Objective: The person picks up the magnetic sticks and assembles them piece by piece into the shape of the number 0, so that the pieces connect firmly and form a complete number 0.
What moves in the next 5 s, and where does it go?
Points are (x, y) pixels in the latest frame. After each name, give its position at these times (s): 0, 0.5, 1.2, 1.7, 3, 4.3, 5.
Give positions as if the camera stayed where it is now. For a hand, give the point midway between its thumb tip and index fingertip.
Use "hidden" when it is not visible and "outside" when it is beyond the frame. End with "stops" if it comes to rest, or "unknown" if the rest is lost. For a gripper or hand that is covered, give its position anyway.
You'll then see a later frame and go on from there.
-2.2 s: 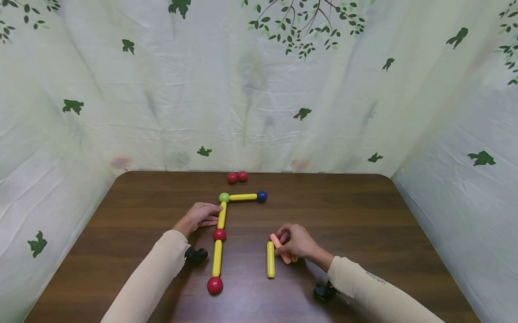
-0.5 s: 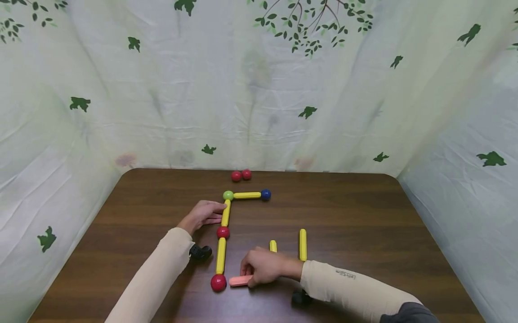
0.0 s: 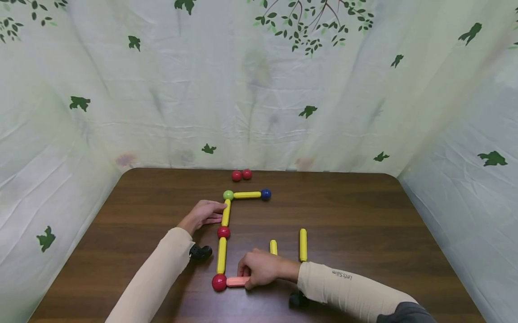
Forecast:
left hand: (219, 206) (219, 206) (219, 206) (219, 206) (219, 208) (216, 209) (239, 259)
right hand: (237, 284) (239, 281) (248, 243) (252, 200) (237, 175) stops

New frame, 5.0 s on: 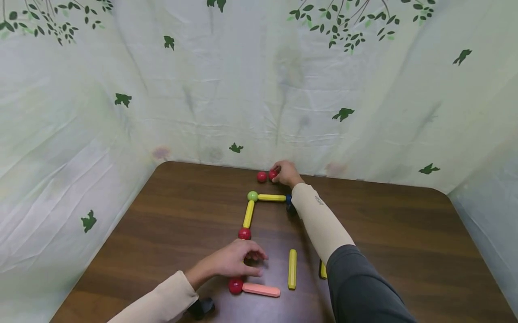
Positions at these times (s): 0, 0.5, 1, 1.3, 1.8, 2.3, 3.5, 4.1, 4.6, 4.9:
red magnetic ball: (273, 176) (273, 176) (273, 175) (276, 175) (292, 190) (300, 253) (296, 291) stops
left hand: (257, 266) (260, 292) (258, 293) (259, 292) (262, 290) stops
right hand: (265, 176) (264, 177) (263, 176) (267, 174) (281, 190) (289, 251) (285, 292) (284, 292) (284, 292) (286, 284)

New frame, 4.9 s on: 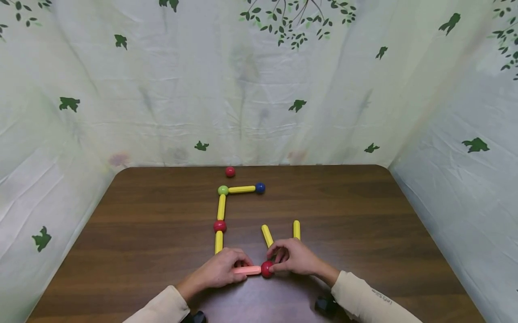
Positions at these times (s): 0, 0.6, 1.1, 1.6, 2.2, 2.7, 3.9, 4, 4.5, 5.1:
right hand: (261, 263) (256, 234) (255, 232) (256, 230) (254, 234) (255, 235) (257, 213) (255, 206) (234, 177) (220, 172)

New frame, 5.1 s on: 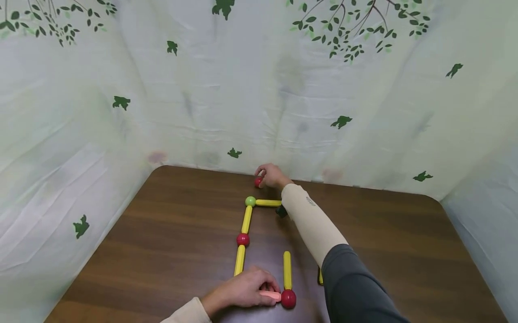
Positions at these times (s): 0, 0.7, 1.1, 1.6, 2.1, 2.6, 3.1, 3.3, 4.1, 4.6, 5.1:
red magnetic ball: (259, 182) (258, 181) (258, 181) (258, 180) (259, 180) (271, 176) (291, 203) (293, 217) (293, 240) stops
left hand: (269, 299) (272, 292) (276, 276) (280, 270) (279, 268) (283, 267) stops
right hand: (251, 181) (250, 183) (249, 183) (249, 183) (250, 181) (261, 177) (280, 201) (283, 215) (283, 237) (282, 241) (282, 241)

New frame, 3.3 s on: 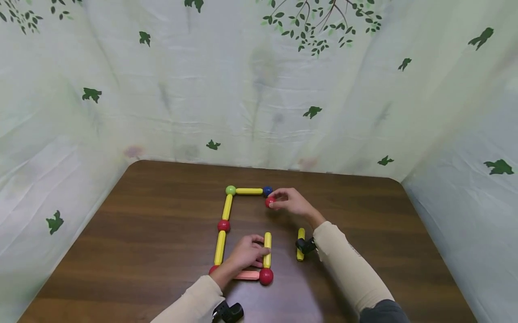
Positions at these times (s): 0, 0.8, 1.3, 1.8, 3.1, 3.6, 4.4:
red magnetic ball: (270, 203) (271, 224) (269, 228) stops
yellow magnetic stick: (300, 244) (300, 244) (300, 244) (300, 244) (301, 237) (281, 211) (270, 211)
right hand: (261, 202) (262, 222) (260, 226) (261, 226) (289, 227) (271, 203) (260, 203)

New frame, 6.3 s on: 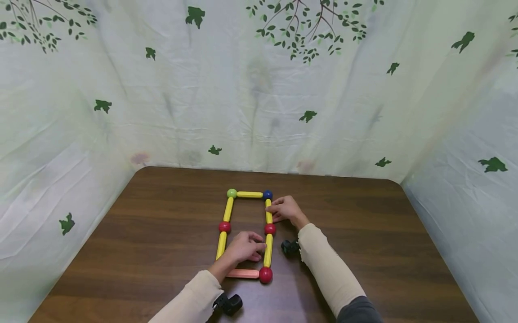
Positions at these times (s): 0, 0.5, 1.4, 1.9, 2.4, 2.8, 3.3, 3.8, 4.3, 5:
left hand: (257, 244) (232, 218) (219, 221) (219, 222) (219, 221) (219, 222) (221, 221) (225, 221) stops
right hand: (261, 208) (261, 208) (261, 208) (263, 218) stops

